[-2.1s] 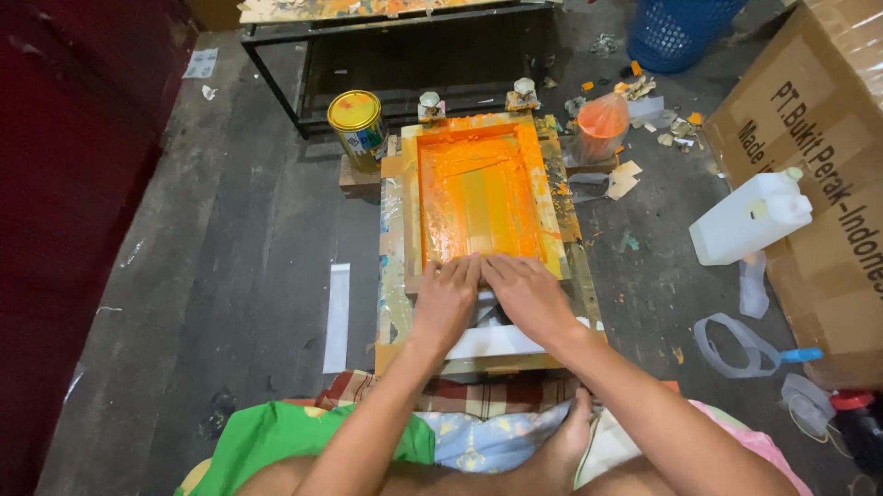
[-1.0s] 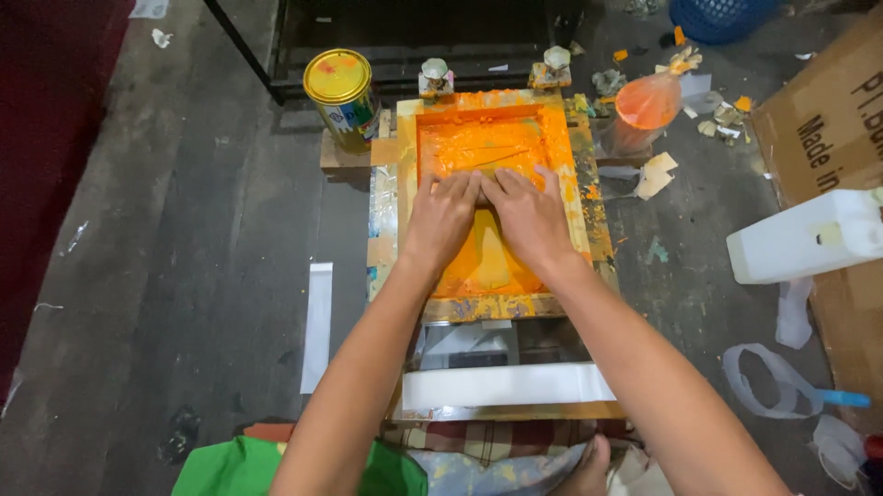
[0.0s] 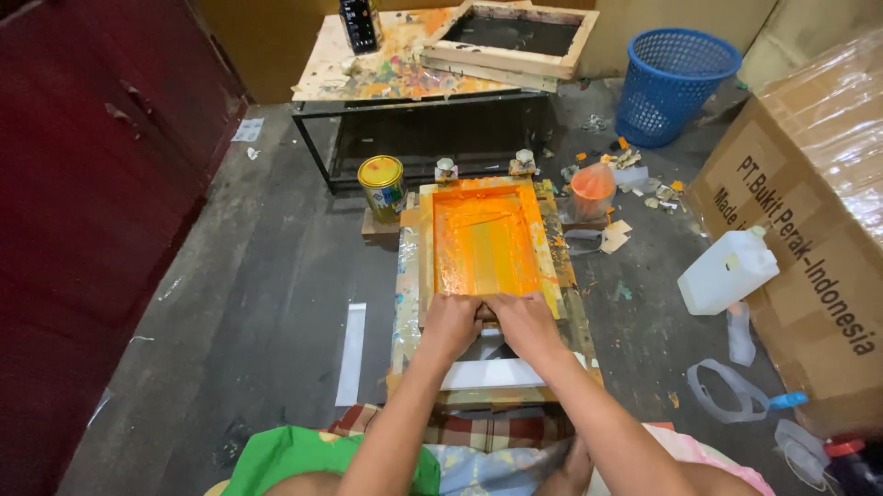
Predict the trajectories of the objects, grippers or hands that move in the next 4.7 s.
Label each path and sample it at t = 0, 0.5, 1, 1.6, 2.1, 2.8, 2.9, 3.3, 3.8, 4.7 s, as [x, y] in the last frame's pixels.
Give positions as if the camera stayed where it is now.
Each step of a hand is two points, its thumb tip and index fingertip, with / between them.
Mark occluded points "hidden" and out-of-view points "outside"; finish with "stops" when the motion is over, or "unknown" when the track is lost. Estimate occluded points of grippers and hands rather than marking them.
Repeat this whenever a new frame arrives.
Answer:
wooden squeegee: [484, 307] [488, 296] [487, 295] [487, 295] [488, 293] [486, 304] [483, 293] [479, 241] [477, 240] [484, 311]
left hand: [475, 319]/[475, 317] [481, 333]/[485, 310] [481, 333]/[481, 302] [481, 334]/[481, 304] [480, 330]/[483, 302] [480, 311]/[474, 305] [474, 299]/[472, 295] [469, 245]/[471, 234] [470, 243]/[470, 236] [478, 324]/[479, 311]
right hand: [506, 319]/[487, 305] [508, 322]/[488, 303] [506, 321]/[488, 301] [507, 323]/[488, 302] [508, 319]/[488, 300] [500, 308]/[490, 301] [500, 299]/[486, 285] [490, 245]/[480, 233] [489, 245]/[478, 234] [508, 319]/[487, 304]

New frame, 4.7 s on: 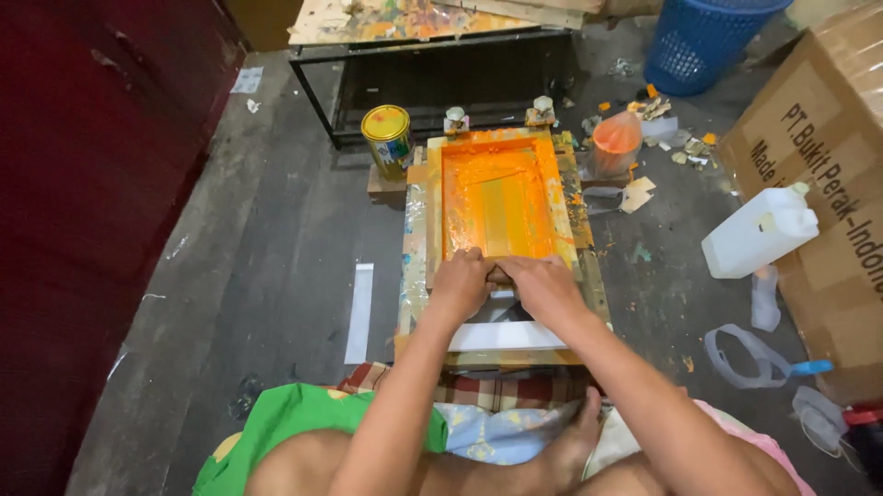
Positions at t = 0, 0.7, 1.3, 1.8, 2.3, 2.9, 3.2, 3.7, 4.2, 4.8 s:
wooden squeegee: [494, 273] [498, 265] [498, 262] [499, 263] [499, 262] [493, 239] [489, 201] [487, 192] [494, 242] [504, 269]
left hand: [487, 287]/[489, 273] [495, 301]/[496, 272] [499, 299]/[496, 269] [499, 300]/[496, 269] [494, 294]/[497, 269] [483, 250]/[485, 236] [480, 203]/[482, 193] [478, 190]/[478, 185] [483, 255]/[478, 251] [487, 276]/[488, 275]
right hand: [519, 282]/[497, 266] [522, 299]/[499, 272] [517, 293]/[499, 272] [517, 292]/[499, 272] [510, 289]/[500, 270] [508, 250]/[503, 240] [503, 205]/[494, 196] [497, 194]/[489, 182] [517, 244]/[506, 247] [526, 275]/[514, 278]

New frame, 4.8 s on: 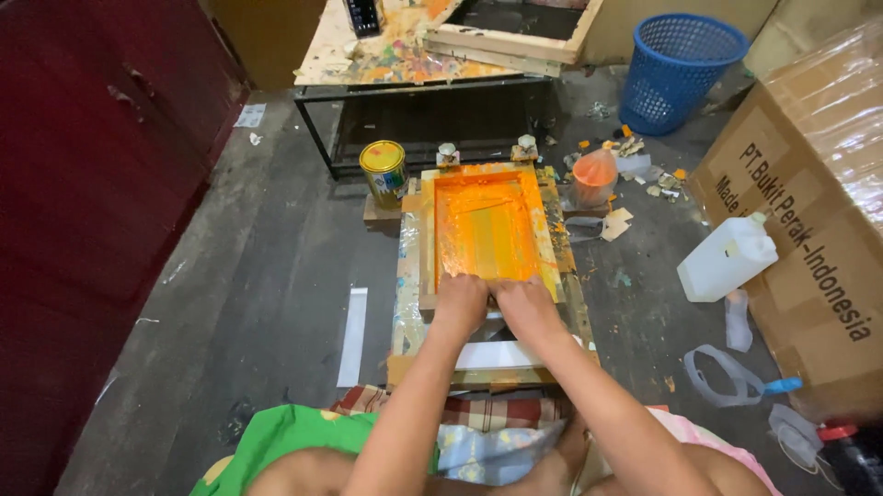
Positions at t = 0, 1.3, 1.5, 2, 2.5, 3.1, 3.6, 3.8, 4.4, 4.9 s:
wooden squeegee: [490, 291] [487, 278] [488, 279] [486, 280] [483, 284] [477, 236] [475, 217] [476, 223] [482, 287] [484, 291]
left hand: [474, 298]/[475, 297] [480, 301]/[483, 285] [480, 303]/[485, 286] [477, 301]/[483, 286] [479, 310]/[481, 285] [465, 243]/[469, 232] [463, 218]/[469, 207] [462, 226]/[468, 217] [471, 298]/[468, 297] [471, 301]/[475, 298]
right hand: [509, 296]/[498, 298] [501, 297]/[489, 287] [503, 298]/[489, 288] [500, 298]/[487, 286] [499, 293]/[490, 287] [488, 232]/[479, 227] [484, 216]/[478, 209] [484, 221]/[479, 217] [502, 291]/[489, 285] [509, 310]/[489, 291]

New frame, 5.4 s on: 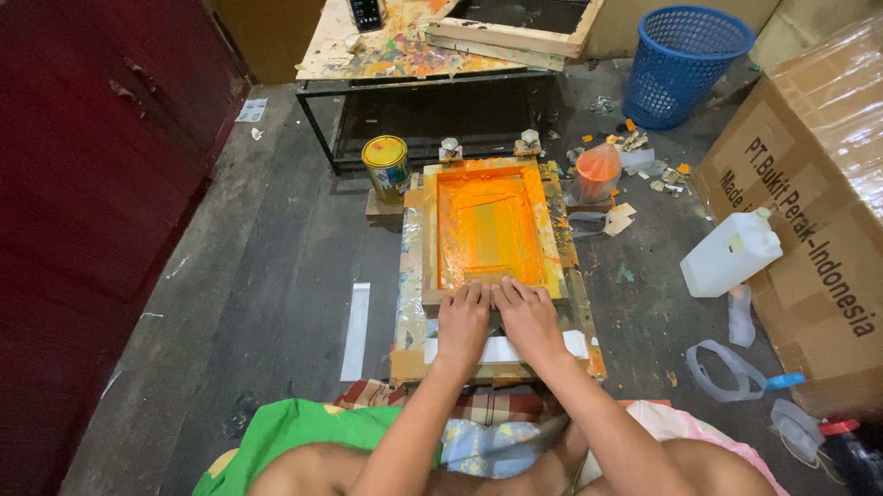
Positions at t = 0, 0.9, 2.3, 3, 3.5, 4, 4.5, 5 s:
wooden squeegee: [488, 280] [493, 277] [488, 260] [489, 214] [491, 253] [495, 290] [496, 280] [497, 276]
left hand: [484, 299]/[488, 291] [485, 309]/[489, 285] [479, 262]/[480, 258] [475, 208]/[478, 209] [480, 255]/[478, 257] [483, 300]/[479, 293] [489, 296]/[491, 294] [491, 299]/[493, 287]
right hand: [505, 314]/[494, 285] [510, 304]/[494, 283] [499, 263]/[494, 256] [499, 215]/[491, 204] [508, 256]/[497, 251] [518, 297]/[505, 292] [515, 297]/[503, 288] [511, 296]/[502, 284]

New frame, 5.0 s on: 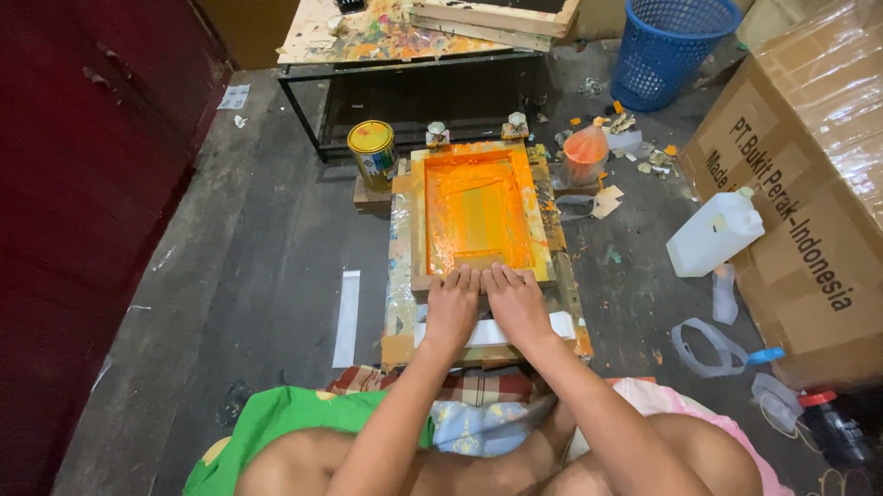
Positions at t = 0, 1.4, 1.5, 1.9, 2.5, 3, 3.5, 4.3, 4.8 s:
wooden squeegee: [480, 265] [480, 266] [478, 265] [479, 275] [468, 205] [466, 206] [475, 260] [482, 274] [479, 263]
left hand: [475, 287]/[477, 276] [473, 297]/[477, 273] [474, 297]/[475, 273] [467, 285]/[470, 275] [458, 207]/[461, 194] [455, 207]/[454, 210] [464, 270]/[460, 271] [470, 282]/[474, 278] [474, 285]/[477, 269]
right hand: [495, 284]/[486, 272] [494, 294]/[486, 277] [496, 295]/[487, 277] [494, 291]/[486, 272] [480, 211]/[470, 197] [479, 214]/[469, 202] [496, 269]/[483, 254] [499, 283]/[486, 276] [497, 283]/[482, 269]

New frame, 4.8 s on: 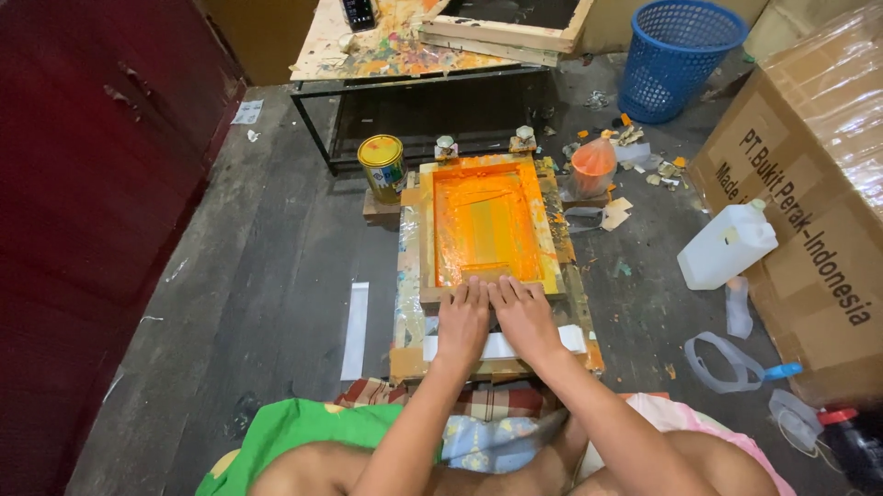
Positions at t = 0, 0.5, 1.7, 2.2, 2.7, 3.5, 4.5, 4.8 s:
wooden squeegee: [486, 277] [487, 276] [488, 278] [489, 275] [478, 213] [482, 257] [488, 279] [491, 279]
left hand: [480, 299]/[484, 282] [482, 302]/[486, 282] [481, 297]/[488, 283] [479, 277]/[479, 275] [468, 209]/[472, 202] [474, 263]/[475, 258] [483, 301]/[484, 291] [487, 302]/[489, 287]
right hand: [504, 297]/[489, 283] [504, 302]/[490, 282] [503, 293]/[491, 286] [504, 280]/[490, 264] [489, 221]/[479, 206] [501, 262]/[488, 253] [504, 297]/[491, 291] [504, 295]/[494, 292]

